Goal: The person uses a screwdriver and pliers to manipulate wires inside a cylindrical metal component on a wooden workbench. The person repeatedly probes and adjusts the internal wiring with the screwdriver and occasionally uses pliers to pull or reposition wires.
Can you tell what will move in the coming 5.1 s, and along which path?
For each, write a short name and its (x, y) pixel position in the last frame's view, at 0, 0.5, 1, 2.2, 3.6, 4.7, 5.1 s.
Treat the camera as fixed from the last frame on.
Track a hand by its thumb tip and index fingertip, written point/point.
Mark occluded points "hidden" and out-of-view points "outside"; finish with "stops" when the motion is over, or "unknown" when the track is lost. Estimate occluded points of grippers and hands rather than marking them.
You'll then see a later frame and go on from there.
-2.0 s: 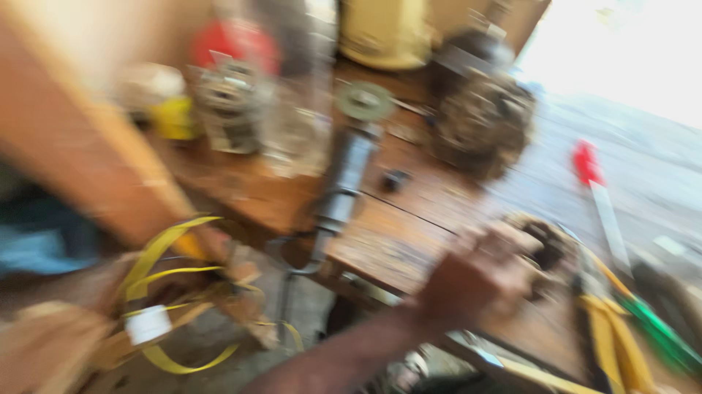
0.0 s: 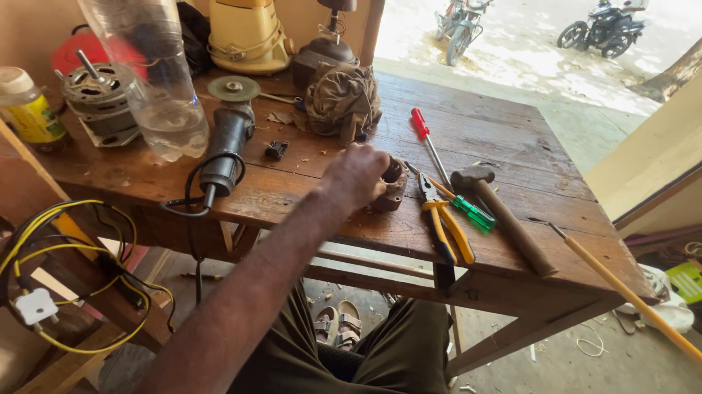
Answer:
long screwdriver with yellow shaft and green handle: hidden hidden (586, 317) (462, 261) (294, 340) (457, 234) (432, 231)
left hand: (381, 185)/(374, 172) (380, 171)/(372, 167) (379, 172)/(370, 168) (315, 310)/(339, 319) (286, 305)/(320, 302) (353, 200)/(350, 185) (375, 179)/(375, 182)

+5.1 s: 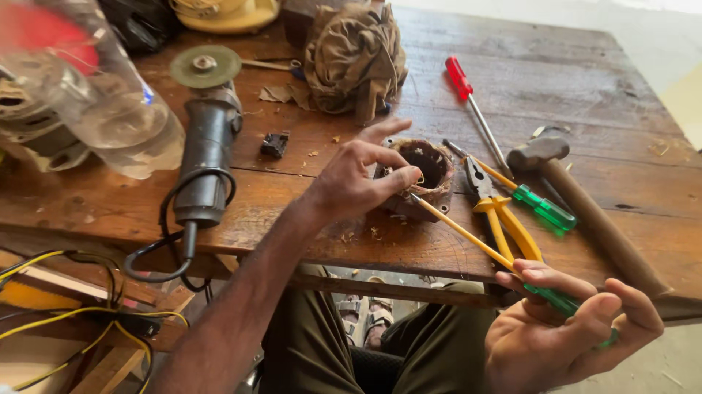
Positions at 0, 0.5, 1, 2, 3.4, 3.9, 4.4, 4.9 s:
long screwdriver with yellow shaft and green handle: (502, 260) (491, 263) (507, 197) (490, 254) (455, 105) (491, 59) (556, 276) (487, 251)
left hand: (412, 180)/(411, 181) (409, 177)/(417, 181) (409, 157)/(419, 160) (400, 178)/(398, 177) (404, 167)/(405, 159) (406, 167)/(406, 160) (404, 196)/(404, 186) (404, 194)/(405, 178)
right hand: (611, 313)/(606, 294) (589, 333)/(592, 304) (616, 192)/(607, 180) (521, 308)/(538, 285) outside (475, 49)/(461, 72) (616, 192)/(572, 195) (577, 288)/(523, 266)

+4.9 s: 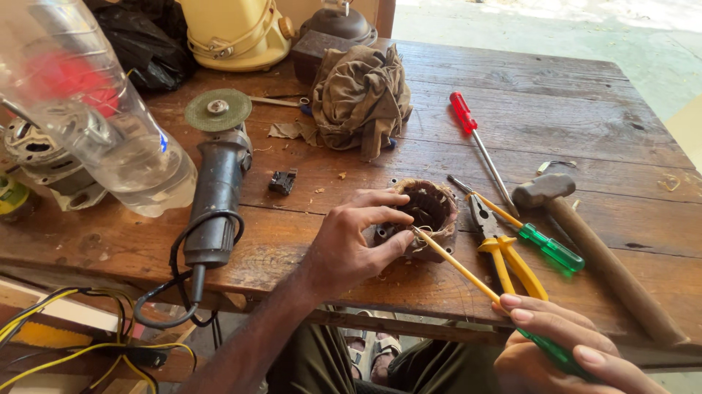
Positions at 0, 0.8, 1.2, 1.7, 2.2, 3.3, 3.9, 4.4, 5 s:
long screwdriver with yellow shaft and green handle: (494, 295) (473, 322) (440, 323) (443, 314) (473, 296) (462, 149) (463, 168) (429, 311) (404, 290)
left hand: (408, 241)/(409, 224) (412, 245)/(409, 223) (411, 241)/(410, 221) (409, 241)/(413, 230) (432, 262)/(420, 189) (430, 265)/(419, 193) (428, 265)/(415, 187) (416, 270)/(417, 204) (409, 259)/(414, 226)
right hand: (588, 341)/(531, 313) (490, 372)/(517, 360) outside/(454, 369) (441, 387)/(439, 376) (529, 351)/(561, 338) (485, 68)/(477, 63) (496, 108)/(495, 95) (428, 364)/(439, 330) (402, 313)/(384, 304)

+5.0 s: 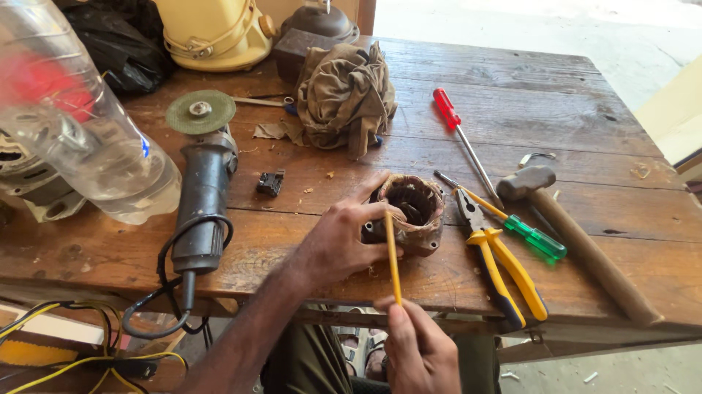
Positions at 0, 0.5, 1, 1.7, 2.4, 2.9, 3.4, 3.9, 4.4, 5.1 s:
long screwdriver with yellow shaft and green handle: (396, 287) (417, 270) (229, 343) (485, 302) (447, 309) (450, 316) (484, 256) (461, 301) (413, 321) (440, 312)
left hand: (400, 256)/(403, 223) (402, 254)/(401, 221) (396, 249)/(399, 220) (436, 194)/(429, 187) (425, 162)/(424, 151) (442, 174)/(439, 176) (438, 178)/(437, 178) (434, 177)/(433, 172) stops
right hand: (394, 309)/(376, 301) (426, 290)/(397, 290) (374, 335)/(353, 315) (481, 326)/(460, 305) (460, 336)/(457, 304) (466, 344)/(460, 312) (515, 268)/(500, 259) (492, 332)/(476, 292) (425, 360)/(427, 331) (461, 335)/(454, 310)

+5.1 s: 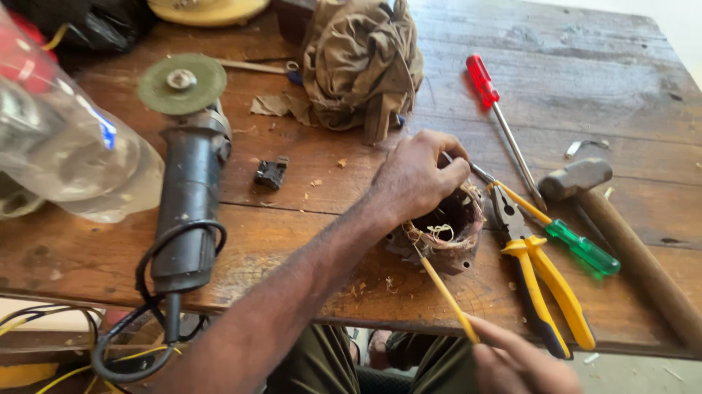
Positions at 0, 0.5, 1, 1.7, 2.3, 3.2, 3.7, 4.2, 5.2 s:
long screwdriver with yellow shaft and green handle: (461, 317) (486, 291) (495, 275) (502, 220) (504, 270) (607, 303) (581, 349) (485, 314) (494, 332)
cylindrical metal motor stator with wire windings: (438, 227) (439, 226) (436, 224) (438, 232) (437, 232) (430, 240) (433, 221) (434, 221) (439, 222)
left hand: (465, 166)/(463, 160) (464, 167)/(462, 151) (464, 168)/(464, 151) (473, 181)/(482, 173) (479, 181)/(478, 164) (464, 177)/(469, 148) (424, 256)/(413, 241) (420, 248)/(409, 239) (457, 283)/(437, 138)
right hand: (484, 344)/(478, 316) (533, 336)/(507, 290) (542, 310)/(514, 269) (548, 235)/(526, 206) (512, 295)/(536, 297) (616, 321)/(622, 316) (593, 367)/(587, 366) (496, 336)/(494, 309) (506, 355)/(502, 332)

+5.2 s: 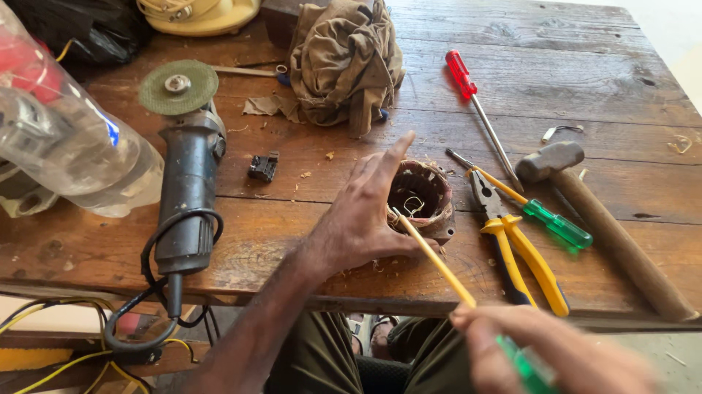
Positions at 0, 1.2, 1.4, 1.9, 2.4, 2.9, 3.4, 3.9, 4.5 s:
long screwdriver with yellow shaft and green handle: (466, 298) (396, 286) (395, 281) (436, 149) (544, 254) (466, 333) (486, 322) (514, 312) (529, 228)
left hand: (438, 261)/(412, 127) (426, 266)/(399, 131) (425, 265)/(398, 129) (422, 263)/(395, 134) (427, 262)/(403, 150) (418, 223)/(400, 216) (416, 213)/(390, 213) (397, 208)/(389, 213) (402, 204)/(393, 208)
right hand: (476, 318)/(473, 297) (361, 350)/(364, 340) (355, 334)/(367, 327) (443, 82)/(425, 127) (522, 225)/(518, 217) (477, 380)/(488, 358) (492, 370)/(499, 341) (566, 365)/(534, 324) (554, 197)/(511, 218)

